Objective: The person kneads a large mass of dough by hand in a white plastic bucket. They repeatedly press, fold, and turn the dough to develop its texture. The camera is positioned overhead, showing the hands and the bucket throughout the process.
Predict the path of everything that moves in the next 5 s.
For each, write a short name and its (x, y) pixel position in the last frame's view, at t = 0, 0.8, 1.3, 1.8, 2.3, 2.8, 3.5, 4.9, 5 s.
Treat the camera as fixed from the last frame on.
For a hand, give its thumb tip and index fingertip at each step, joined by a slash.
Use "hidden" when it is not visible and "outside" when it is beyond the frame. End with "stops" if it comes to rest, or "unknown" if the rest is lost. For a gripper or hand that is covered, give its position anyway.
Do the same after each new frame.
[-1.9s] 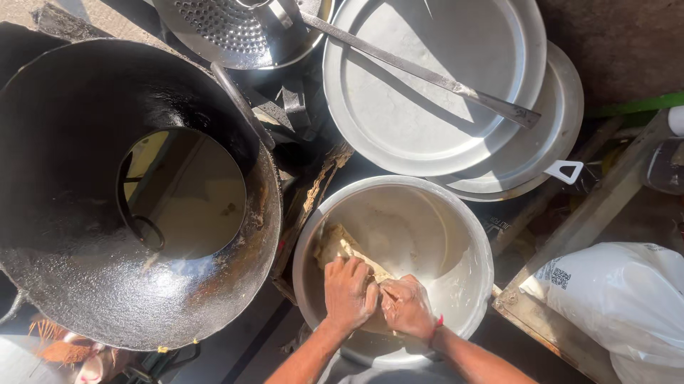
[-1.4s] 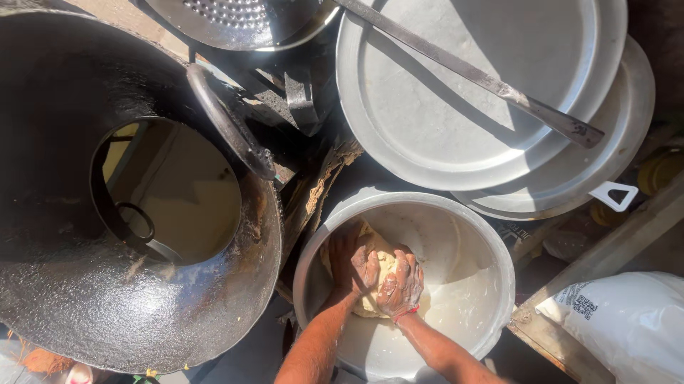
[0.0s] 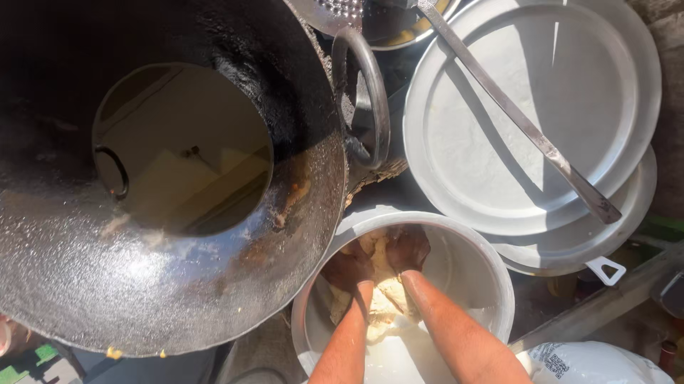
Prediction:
pale dough mass: (379, 290) (386, 296) (389, 293) (385, 305) (379, 308) (380, 329) (370, 293) (372, 302) (363, 308)
left hand: (352, 238)/(340, 243) (388, 293)/(377, 275) (398, 251)/(391, 261) (381, 320)/(375, 296) (387, 285)/(388, 299) (366, 375)/(373, 332) (360, 316)/(369, 266) (367, 301)/(358, 290) (361, 303)/(349, 298)
right hand: (389, 219)/(400, 216) (404, 286)/(407, 275) (418, 241)/(421, 241) (384, 325)/(395, 298) (382, 276)/(396, 260) (393, 374)/(404, 327) (384, 308)/(386, 266) (404, 277)/(404, 291) (388, 304)/(400, 302)

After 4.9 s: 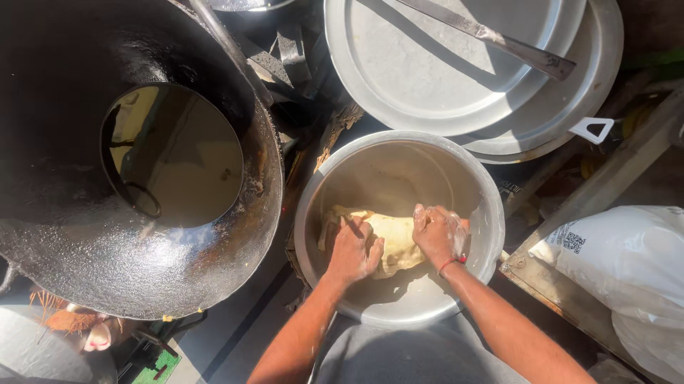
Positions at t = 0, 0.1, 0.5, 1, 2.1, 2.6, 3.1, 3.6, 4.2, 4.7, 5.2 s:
pale dough mass: (389, 241) (383, 250) (381, 251) (386, 238) (371, 223) (375, 225) (390, 247) (386, 236) (400, 245) (378, 245) (388, 243)
left hand: (380, 240)/(369, 234) (381, 245)/(369, 245) (358, 235)/(354, 234) (367, 223)/(356, 224) (318, 210)/(303, 188) (371, 207)/(363, 190) (372, 208)/(357, 199) (385, 203)/(368, 179) (373, 230)/(345, 237) (362, 250)/(350, 243) (380, 254)/(374, 234)
right hand: (414, 211)/(420, 224) (404, 239)/(416, 234) (401, 240)/(413, 236) (423, 199)/(436, 201) (366, 164)/(381, 135) (369, 197)/(380, 203) (373, 198)/(386, 178) (398, 187)/(401, 170) (367, 189)/(376, 190) (389, 212)/(389, 214) (391, 250)/(390, 225)

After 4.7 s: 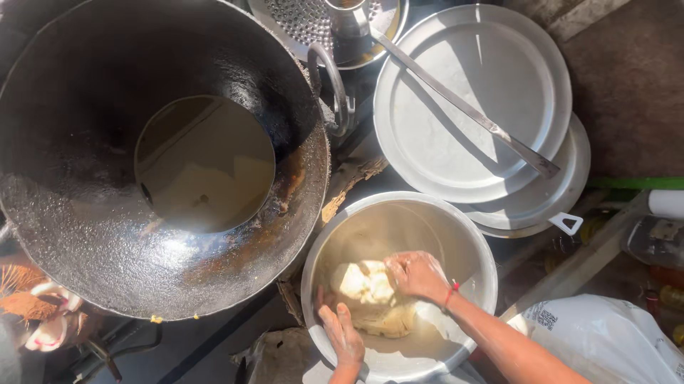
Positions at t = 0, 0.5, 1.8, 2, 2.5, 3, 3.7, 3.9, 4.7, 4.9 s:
left hand: (350, 297)/(336, 290) (367, 304)/(363, 284) (359, 301)/(349, 286) (351, 303)/(348, 290) (367, 239)/(361, 234) (365, 308)/(361, 289) (352, 261)/(343, 259) (364, 281)/(353, 248) (343, 307)/(354, 272) (352, 287)/(362, 246)
right hand: (387, 263)/(384, 265) (381, 301)/(383, 277) (366, 309)/(367, 287) (363, 303)/(366, 294) (370, 238)/(376, 251) (364, 318)/(369, 291) (369, 276)/(376, 281) (367, 283)/(379, 273) (364, 319)/(378, 295) (369, 289)/(371, 280)

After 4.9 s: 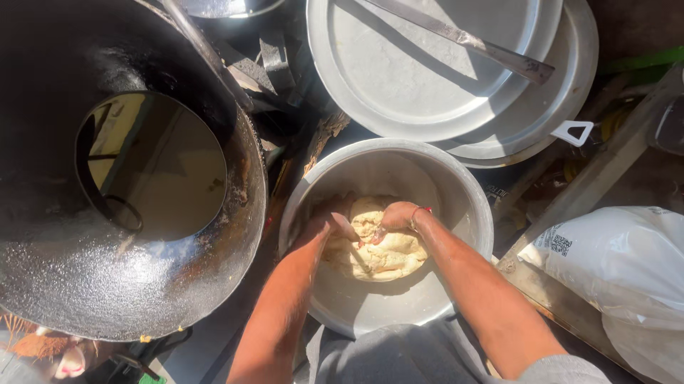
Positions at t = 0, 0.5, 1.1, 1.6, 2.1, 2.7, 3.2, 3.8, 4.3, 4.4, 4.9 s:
pale dough mass: (372, 241) (367, 246) (373, 241) (362, 230) (364, 222) (367, 207) (365, 214) (368, 210) (380, 252) (383, 257) (383, 241)
left hand: (355, 245)/(357, 201) (353, 234)/(338, 216) (361, 194)/(351, 190) (334, 288)/(306, 296) (312, 219)/(292, 188) (304, 179)/(316, 167) (311, 184)/(321, 174) (356, 211)/(341, 203) (351, 218)/(344, 221) (352, 215)/(344, 219) (351, 236)/(343, 224)
right hand: (372, 244)/(374, 233) (377, 237)/(386, 217) (378, 208)/(389, 201) (315, 223)/(312, 207) (425, 266)/(433, 254) (345, 158)/(325, 147) (309, 190)/(291, 176) (384, 181)/(392, 173) (362, 185)/(375, 176) (364, 185)/(378, 178) (405, 222)/(404, 230)

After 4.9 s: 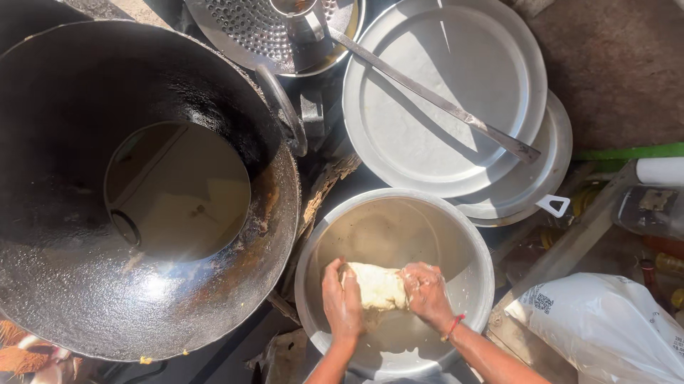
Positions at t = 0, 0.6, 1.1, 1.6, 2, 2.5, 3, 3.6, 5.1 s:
pale dough mass: (377, 287) (368, 297) (380, 277) (383, 276) (381, 267) (398, 281) (388, 271) (394, 308) (348, 331)
left hand: (349, 278)/(341, 266) (360, 272)/(353, 267) (373, 262)/(368, 260) (379, 289)/(368, 283) (368, 236)/(364, 236) (383, 289)/(373, 267) (368, 249)/(355, 241) (337, 285)/(326, 292) outside
right hand: (403, 270)/(400, 278) (363, 260)/(371, 260) (377, 236)/(381, 240) (381, 284)/(386, 274) (377, 221)/(385, 227) (395, 288)/(399, 267) (376, 240)/(387, 227) (423, 299)/(411, 267) unknown

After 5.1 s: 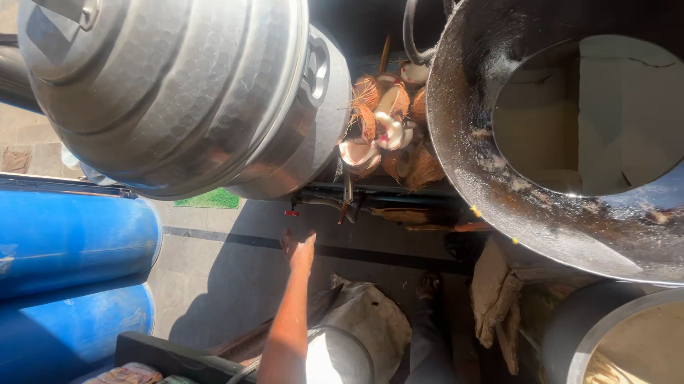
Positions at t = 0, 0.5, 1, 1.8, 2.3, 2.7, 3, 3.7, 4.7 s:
pale dough mass: (611, 372) (611, 372) (611, 372) outside outside outside outside outside outside
round whitish metal mixing pot: (633, 343) (633, 343) (633, 343) outside outside outside outside stops
left hand: (313, 229)/(287, 222) (307, 198)/(304, 208) (349, 240)/(341, 234) (534, 322)/(529, 284) (585, 296)/(609, 273) (595, 285)/(622, 259) outside/(639, 367) (594, 357)/(588, 340) (571, 309)/(544, 305)

